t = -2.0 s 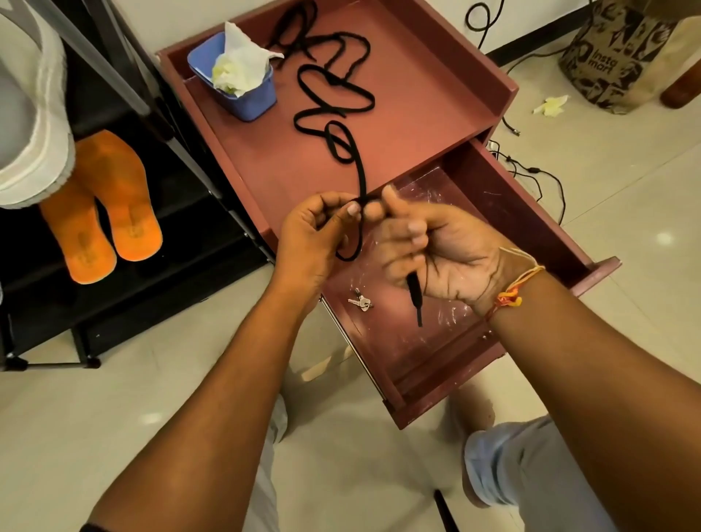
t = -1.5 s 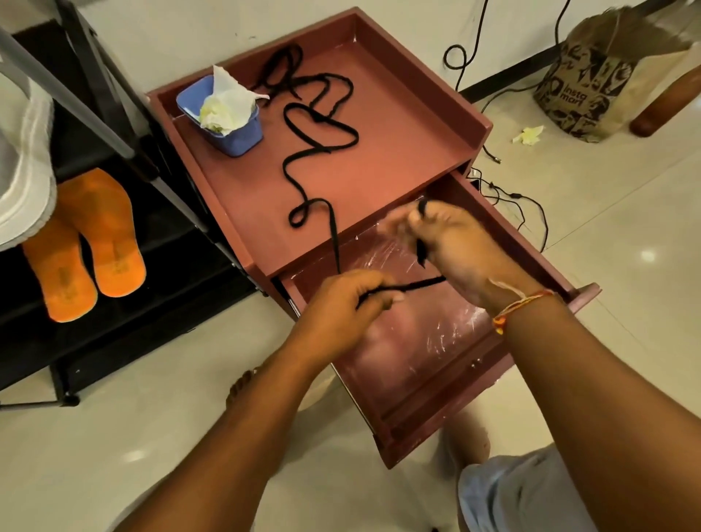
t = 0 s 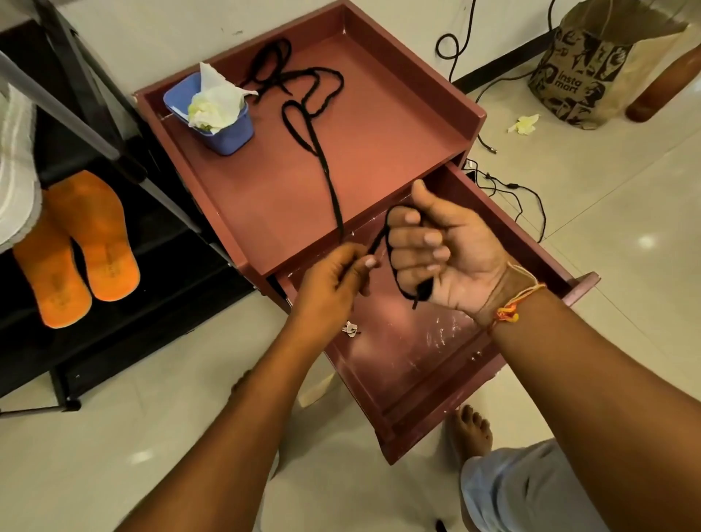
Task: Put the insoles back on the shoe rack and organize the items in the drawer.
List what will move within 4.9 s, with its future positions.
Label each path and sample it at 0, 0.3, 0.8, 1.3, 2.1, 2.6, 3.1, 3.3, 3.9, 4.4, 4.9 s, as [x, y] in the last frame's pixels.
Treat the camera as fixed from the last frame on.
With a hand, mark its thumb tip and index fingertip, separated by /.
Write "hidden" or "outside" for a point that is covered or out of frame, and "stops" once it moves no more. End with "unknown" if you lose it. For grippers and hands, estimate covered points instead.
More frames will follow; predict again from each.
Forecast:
black shoelace: [367, 243] [386, 276] [377, 253] [408, 255] [428, 243] [393, 271] [398, 270] [385, 271] [383, 258] [366, 251] [372, 259]
left hand: [372, 255]/[379, 265] [402, 293]/[403, 292] [363, 247]/[367, 256] [396, 273]/[394, 276] [407, 295]/[408, 296] [379, 254]/[404, 253] [378, 260]/[388, 257] [361, 256]/[377, 254] [392, 271]/[398, 271] [366, 262]/[379, 262] [373, 275]/[385, 287]
right hand: [407, 186]/[406, 223] [435, 179]/[410, 184] [387, 206]/[402, 278] [411, 188]/[374, 247] [450, 172]/[393, 217] [382, 206]/[394, 251] [374, 213]/[380, 243] [369, 229]/[380, 252] [380, 225]/[369, 240] [363, 248]/[359, 243] [381, 235]/[383, 245]

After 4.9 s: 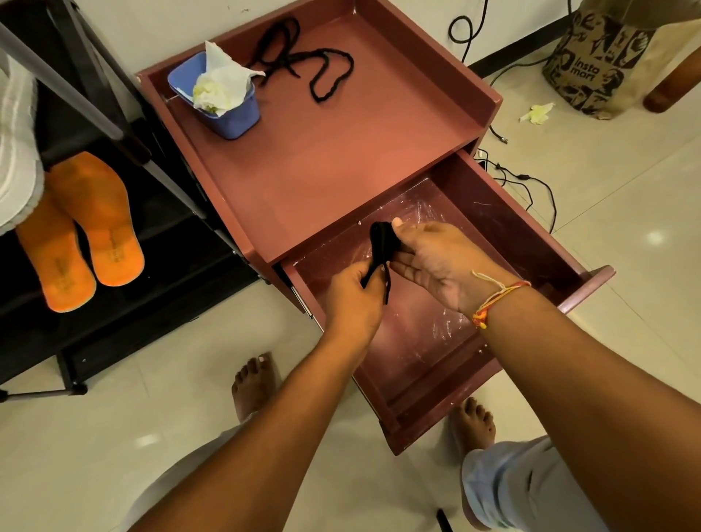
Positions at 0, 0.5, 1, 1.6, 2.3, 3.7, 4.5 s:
black shoelace: [381, 248] [378, 256] [339, 266] [343, 281] stops
black shoelace: [298, 57] [298, 57] [298, 57] [298, 57] [298, 57] [280, 155] [326, 192]
left hand: [382, 265]/[394, 277] [390, 281]/[396, 272] [329, 285]/[320, 263] [325, 278]/[324, 258] [322, 259]/[329, 246] [315, 220]/[334, 234] [343, 257]/[353, 236]
right hand: [391, 224]/[393, 234] [369, 266]/[368, 270] [357, 275]/[359, 275] [387, 194]/[401, 222] [334, 128]/[327, 100] [346, 225]/[336, 218] [356, 229]/[347, 249]

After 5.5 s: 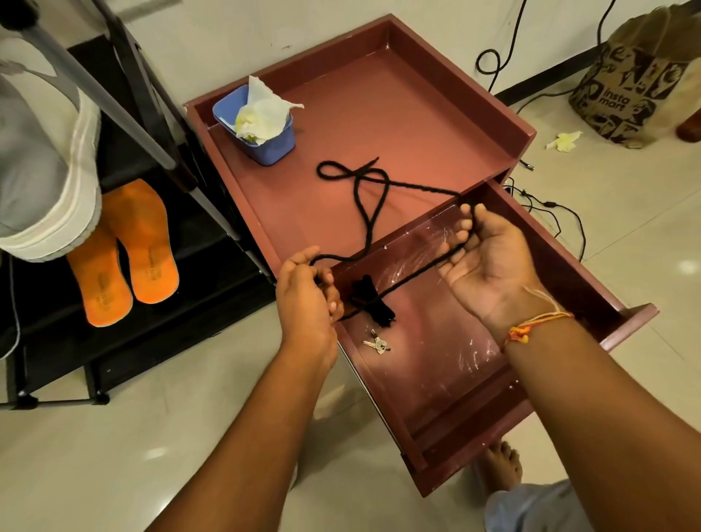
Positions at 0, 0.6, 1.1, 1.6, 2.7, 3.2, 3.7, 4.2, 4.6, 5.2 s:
black shoelace: [370, 225] [405, 236] [399, 288] [427, 288] [470, 269] [468, 277] [504, 268] [459, 294] [502, 266] [479, 284]
left hand: [314, 278]/[321, 251] [363, 237]/[391, 248] [388, 258]/[394, 249] [413, 274]/[408, 239] [453, 288]/[454, 299] [433, 263]/[443, 274] [465, 313]/[465, 325] [428, 259]/[434, 274] [465, 321]/[456, 339] [427, 267]/[435, 286]
right hand: [472, 207]/[463, 205] [400, 282]/[377, 274] [391, 284]/[400, 283] [439, 234]/[442, 266] [537, 314]/[464, 337] [456, 251]/[459, 283] [528, 188]/[508, 178] [436, 269]/[444, 318] [510, 195]/[492, 191] [461, 230]/[468, 305]

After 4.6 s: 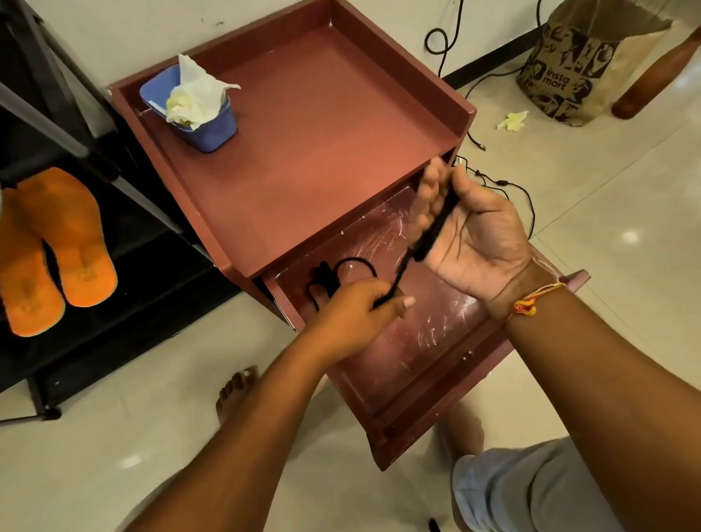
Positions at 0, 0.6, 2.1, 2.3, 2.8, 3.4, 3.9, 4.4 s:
black shoelace: [427, 239] [405, 258] [405, 287] [411, 290] [410, 300] [383, 282] [378, 272] [433, 232]
left hand: [411, 298]/[404, 317] [371, 247]/[380, 266] [391, 263]/[392, 264] [389, 263]/[376, 263] [392, 272]/[386, 270] [366, 260]/[359, 262] [360, 251]/[354, 262] [366, 253]/[362, 259]
right hand: [444, 171]/[424, 167] [398, 207]/[408, 281] [376, 230]/[374, 283] [377, 220]/[379, 297] [376, 233]/[368, 305] [371, 254]/[361, 253] [387, 283]/[383, 282] [442, 244]/[450, 241]

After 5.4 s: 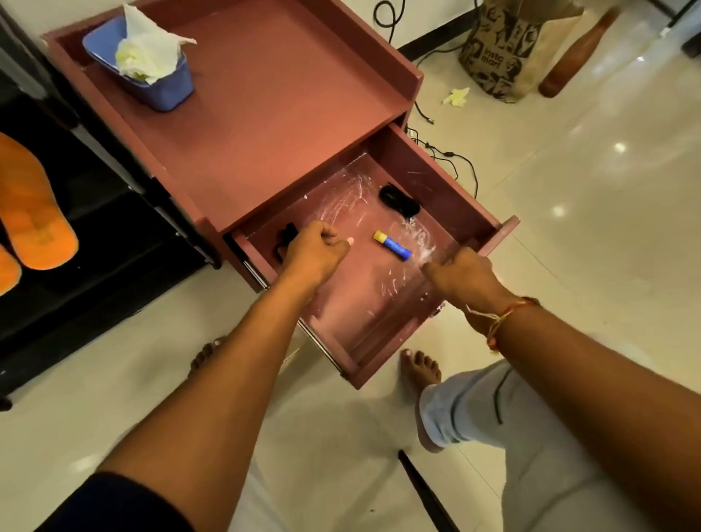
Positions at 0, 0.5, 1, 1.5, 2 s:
reddish-brown drawer: [370, 252] [364, 248] [348, 214] [347, 178] [341, 184]
left hand: [353, 236]/[340, 233] [319, 267]/[301, 251] [313, 249]/[272, 213] [279, 240]/[252, 190] [253, 227]/[253, 200]
right hand: [416, 259]/[438, 263] [415, 300]/[416, 292] [359, 231]/[361, 240] [332, 209]/[330, 194] [306, 215]/[314, 179]

